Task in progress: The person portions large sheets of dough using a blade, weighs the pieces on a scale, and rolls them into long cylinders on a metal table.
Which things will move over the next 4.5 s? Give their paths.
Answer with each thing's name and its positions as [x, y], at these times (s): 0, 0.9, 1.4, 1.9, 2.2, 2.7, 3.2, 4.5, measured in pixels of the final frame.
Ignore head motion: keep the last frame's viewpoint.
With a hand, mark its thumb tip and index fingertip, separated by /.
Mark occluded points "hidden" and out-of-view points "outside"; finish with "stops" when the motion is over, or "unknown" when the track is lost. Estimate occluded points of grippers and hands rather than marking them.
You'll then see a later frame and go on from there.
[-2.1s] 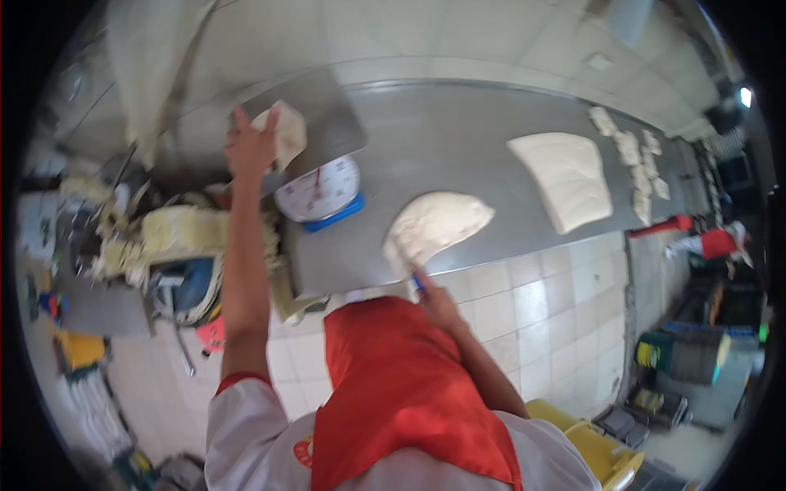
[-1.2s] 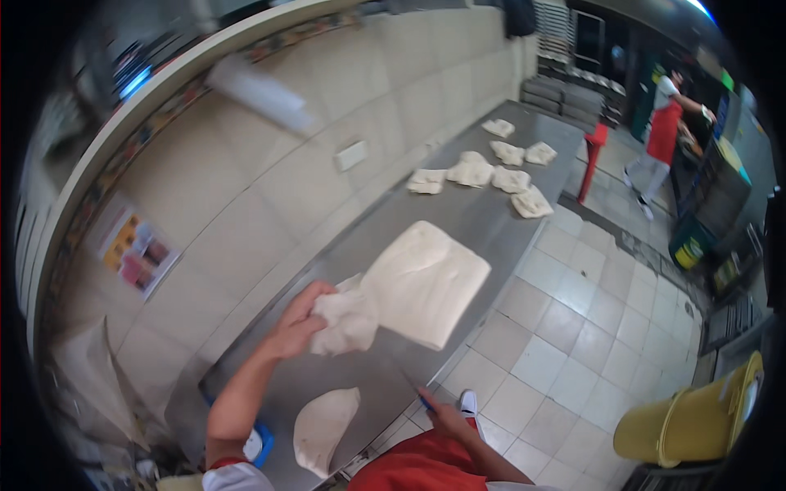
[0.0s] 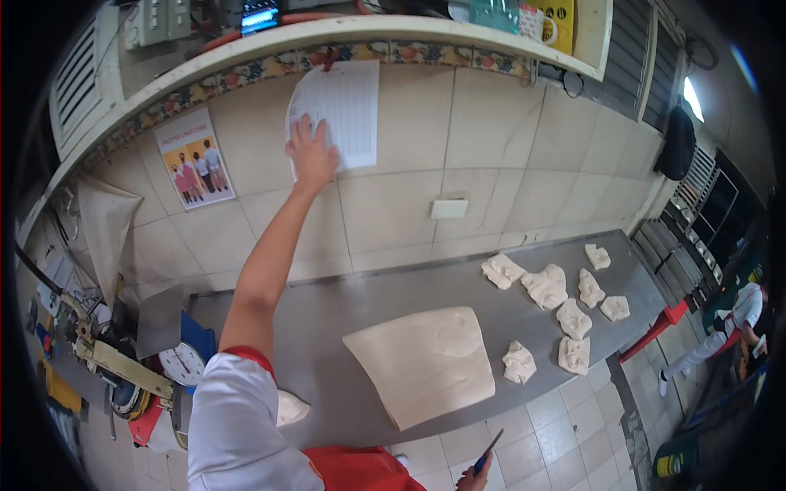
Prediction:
blue-handled knife: [484, 458] [463, 446] [473, 457] [479, 455] [460, 452] [281, 420] [288, 448] [304, 480]
curved dough chunk: [291, 408] [291, 408] [291, 408] [291, 408] [291, 408] [268, 404] stops
wrinkled dough portion: hidden hidden hidden hidden hidden hidden [250, 424] [165, 316]
left hand: [331, 150]/[323, 121] [309, 170]/[308, 146] [313, 177]/[312, 157] [318, 186]/[313, 152] [304, 275]/[309, 249] [261, 411]/[248, 392] [257, 427]/[256, 411] [165, 309]/[155, 309]
right hand: [467, 475]/[484, 456] [449, 461]/[467, 440] [459, 470]/[478, 453] [466, 466]/[482, 449] [449, 462]/[465, 447] [290, 437]/[282, 413] [298, 470]/[288, 446] outside/[307, 475]

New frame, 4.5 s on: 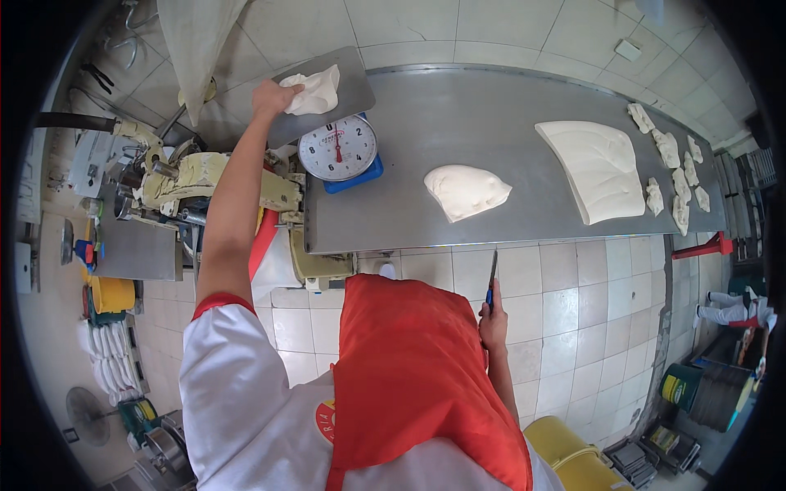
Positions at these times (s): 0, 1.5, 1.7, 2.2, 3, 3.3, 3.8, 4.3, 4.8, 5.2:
blue-handled knife: [491, 287] [327, 127] [416, 190] [514, 312] [484, 267] [369, 161] [288, 106] [444, 239] [489, 301] [494, 299]
small dough scrap: hidden [297, 122] [298, 146] [448, 195] hidden hidden hidden hidden hidden hidden
small dough scrap: hidden hidden hidden hidden hidden hidden [287, 112] [313, 138] [448, 189] hidden
left hand: [304, 89]/[277, 98] [280, 126]/[283, 122] [287, 131]/[292, 126] [448, 209]/[453, 192] [358, 139]/[359, 134] [289, 90]/[282, 88] [284, 110]/[283, 109] [315, 139]/[306, 134] [443, 198]/[443, 181] [441, 207]/[437, 179]
right hand: [486, 307]/[497, 280] [360, 144]/[337, 126] [426, 215]/[418, 178] [508, 334]/[519, 306] [483, 290]/[490, 256] [382, 188]/[372, 144] [306, 130]/[301, 105] [441, 262]/[448, 226] [483, 319]/[495, 289] [494, 318]/[500, 288]

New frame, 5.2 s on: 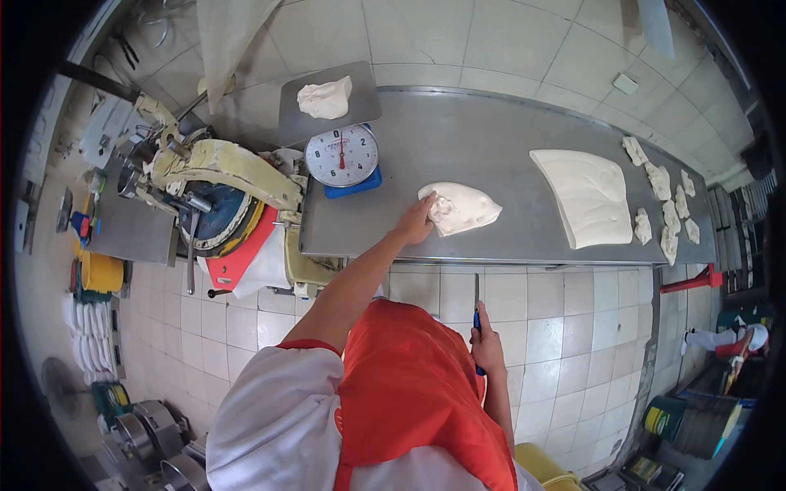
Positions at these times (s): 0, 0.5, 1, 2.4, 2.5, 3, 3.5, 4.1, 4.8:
blue-handled knife: [476, 313] [450, 295] [456, 281] [454, 207] [451, 210] [444, 257] [474, 235] [471, 265] [462, 288]
wrinkled dough portion: [324, 98] [324, 98] [356, 99] [646, 187] stops
folded dough portion: hidden hidden hidden hidden hidden hidden [388, 192] [331, 100] [341, 96]
left hand: [432, 223]/[431, 195] [338, 115]/[331, 108] [353, 98]/[356, 87] [432, 217]/[425, 199] [437, 216]/[430, 195] [425, 217]/[425, 200] [395, 171]/[398, 158] [332, 87]/[329, 82] [334, 86]/[321, 88]
right hand: [475, 332]/[483, 302] [454, 319]/[460, 287] [446, 300]/[462, 274] [456, 230]/[460, 204] [453, 229]/[457, 203] [442, 295]/[453, 267] [459, 251]/[480, 229] [469, 282]/[473, 255] [458, 304]/[468, 276]

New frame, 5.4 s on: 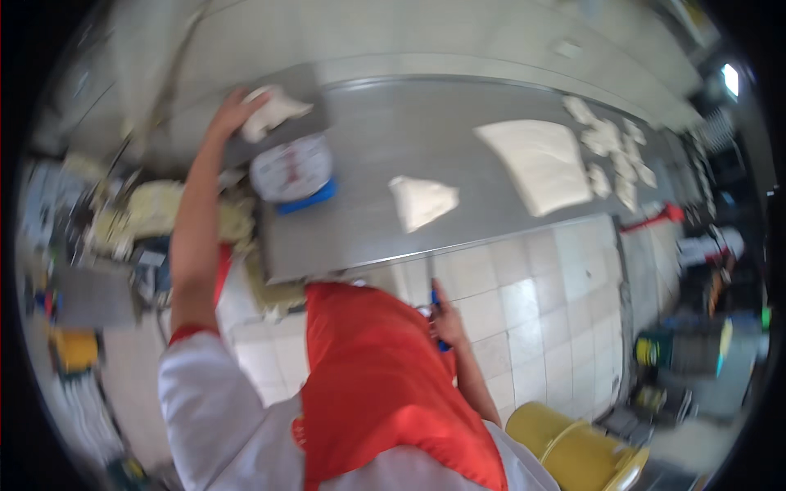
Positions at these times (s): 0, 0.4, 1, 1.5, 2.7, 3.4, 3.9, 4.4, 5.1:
blue-handled knife: [435, 292] [448, 298] [508, 277] [422, 199] [436, 301] [433, 295] [444, 285] [494, 250] [541, 130]
curved dough chunk: [422, 201] [422, 201] [422, 201] [420, 209] [270, 109] [260, 113] [263, 114] [537, 78] [548, 101]
folded dough portion: [273, 110] [322, 108] [553, 109] [577, 111] stops
left hand: [278, 96]/[255, 93] [343, 99]/[340, 79] [520, 117]/[503, 105] [414, 215]/[401, 199] [258, 98]/[253, 99] [250, 93]/[236, 109] [253, 110]/[250, 94] [554, 65]/[540, 66] [517, 146]/[516, 129]
right hand: [435, 310]/[439, 282] [441, 313]/[452, 287] [503, 292]/[512, 270] [434, 229]/[427, 199] [432, 320]/[444, 294] [430, 314]/[440, 287] [435, 303]/[448, 277] [487, 268]/[501, 245] [544, 145]/[543, 127]

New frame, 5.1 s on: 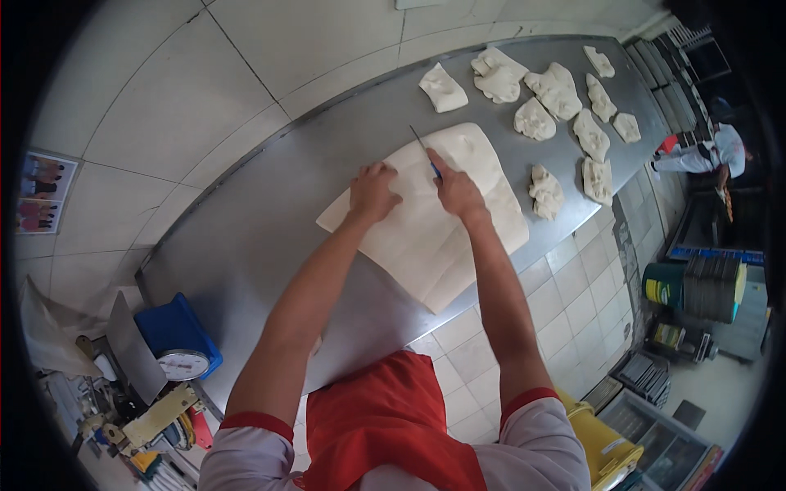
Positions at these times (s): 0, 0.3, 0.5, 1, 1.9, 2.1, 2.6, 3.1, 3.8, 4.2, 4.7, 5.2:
blue-handled knife: [430, 158] [440, 165] [481, 232] [521, 255] [273, 322] [252, 386] [263, 394] [241, 402] [322, 418] [359, 415] [311, 419] [131, 381]
long dough strip: hidden [477, 148] [477, 148] [487, 187] [216, 423] [236, 389] [247, 357] stops
smooth dough portion: hidden hidden hidden hidden hidden hidden [259, 386] [209, 397] [139, 299] [141, 300] [142, 301] [156, 311]
left hand: [396, 200]/[390, 170] [392, 199]/[386, 173] [391, 182]/[381, 144] [448, 161]/[462, 137] [228, 408]/[211, 393] [246, 390]/[219, 374] [243, 396]/[232, 386] [200, 419]/[190, 407] [121, 331]/[109, 322] [125, 332]/[120, 331] [125, 338]/[124, 331] [141, 361]/[141, 356]
right hand: [438, 184]/[432, 152] [461, 190]/[443, 165] [505, 259]/[485, 230] [506, 261]/[513, 256] [288, 348]/[279, 332] [265, 396]/[246, 373] [284, 411]/[265, 393] [248, 422]/[240, 399] [325, 430]/[319, 408] [359, 425]/[357, 403] [319, 430]/[307, 410] [158, 395]/[134, 378]

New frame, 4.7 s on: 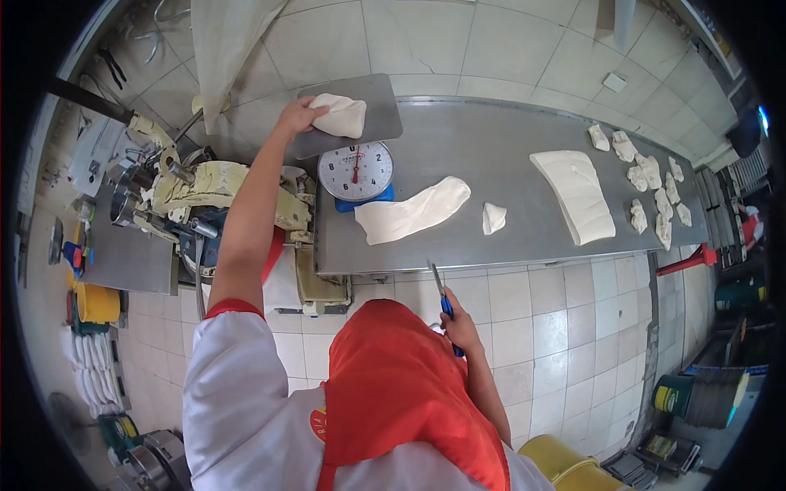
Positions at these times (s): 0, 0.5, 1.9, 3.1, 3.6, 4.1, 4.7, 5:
blue-handled knife: [443, 300] [311, 125] [451, 298] [516, 338] [504, 355] [446, 257] [411, 252] [467, 320]
long dough strip: [414, 212] [414, 212] [414, 212] [414, 212] [419, 212] [424, 212] [429, 208] [429, 208]
smooth dough portion: [339, 115] [360, 125] [330, 119] [446, 120] [632, 191] stops
flat dough portion: hidden hidden hidden hidden hidden hidden [388, 244] [354, 154]
left hand: [325, 107]/[313, 110] [318, 134]/[313, 136] [373, 250]/[359, 216] [448, 123]/[461, 104] [584, 192]/[579, 164] [386, 229]/[377, 214] [378, 247]/[374, 235] [342, 155]/[339, 140]
right hand: [443, 317]/[446, 288] [333, 155]/[321, 124] [453, 315]/[457, 286] [506, 344]/[524, 327] [493, 362]/[514, 348] [452, 276]/[448, 246] [429, 280]/[416, 254] [467, 337]/[468, 312]

